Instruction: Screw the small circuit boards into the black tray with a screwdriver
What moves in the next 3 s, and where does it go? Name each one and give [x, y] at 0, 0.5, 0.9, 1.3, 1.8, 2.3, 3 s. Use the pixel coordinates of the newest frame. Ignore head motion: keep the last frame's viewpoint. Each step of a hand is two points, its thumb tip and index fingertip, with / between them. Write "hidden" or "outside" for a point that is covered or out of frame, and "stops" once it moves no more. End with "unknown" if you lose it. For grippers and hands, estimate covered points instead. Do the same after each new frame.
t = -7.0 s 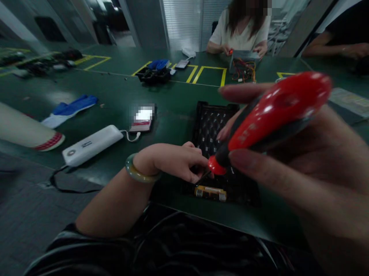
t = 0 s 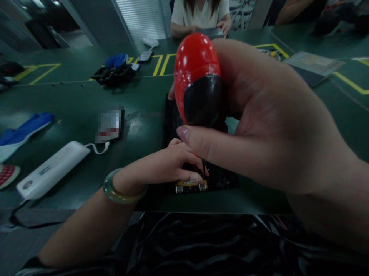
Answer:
red and black screwdriver: [198, 92] hidden hidden hidden [250, 78] [277, 106] [285, 109]
left hand: [205, 183]/[207, 179] [201, 181]/[205, 178] [201, 175]/[202, 174] [200, 173]/[204, 174] [201, 173]/[204, 170] [202, 170]/[204, 166] [201, 164]/[208, 154]

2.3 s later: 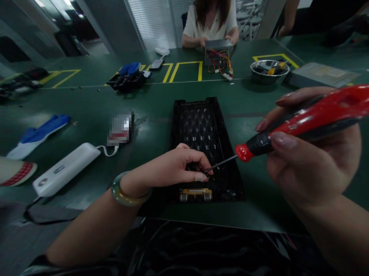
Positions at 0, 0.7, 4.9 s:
red and black screwdriver: [291, 128] [298, 130] [267, 157]
left hand: [208, 180]/[210, 176] [207, 173]/[215, 163] [208, 181]/[233, 164]
right hand: [272, 136]/[300, 105] [303, 131]/[333, 97] [291, 172]/[314, 148]

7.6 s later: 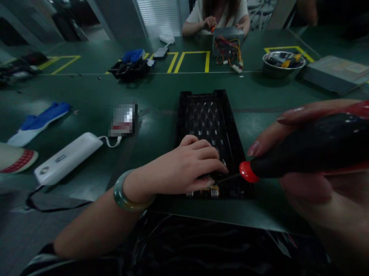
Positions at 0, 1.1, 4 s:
red and black screwdriver: [303, 150] [298, 140] [357, 137]
left hand: [215, 179]/[226, 174] [215, 183]/[215, 179] [207, 152]/[207, 151]
right hand: [278, 189]/[291, 119] [259, 175]/[296, 90] unknown

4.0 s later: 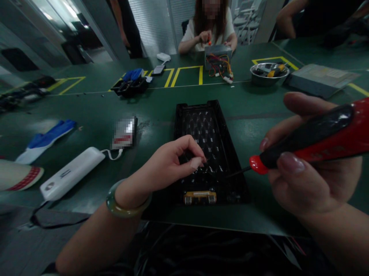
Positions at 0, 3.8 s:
red and black screwdriver: [306, 143] [298, 161]
left hand: [201, 160]/[201, 158] [218, 197]/[222, 192]
right hand: [272, 155]/[305, 103] [286, 168]/[292, 108]

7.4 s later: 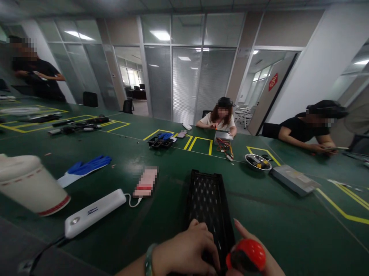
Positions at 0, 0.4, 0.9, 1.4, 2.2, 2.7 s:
red and black screwdriver: [245, 258] [250, 255] [262, 249] [276, 243] [208, 219] [209, 217]
left hand: outside/[216, 270] outside/[218, 273] outside/[219, 273] outside/[222, 273] [192, 198]/[195, 200] [177, 183]/[180, 181]
right hand: [229, 272]/[232, 228] [236, 261]/[234, 228] unknown

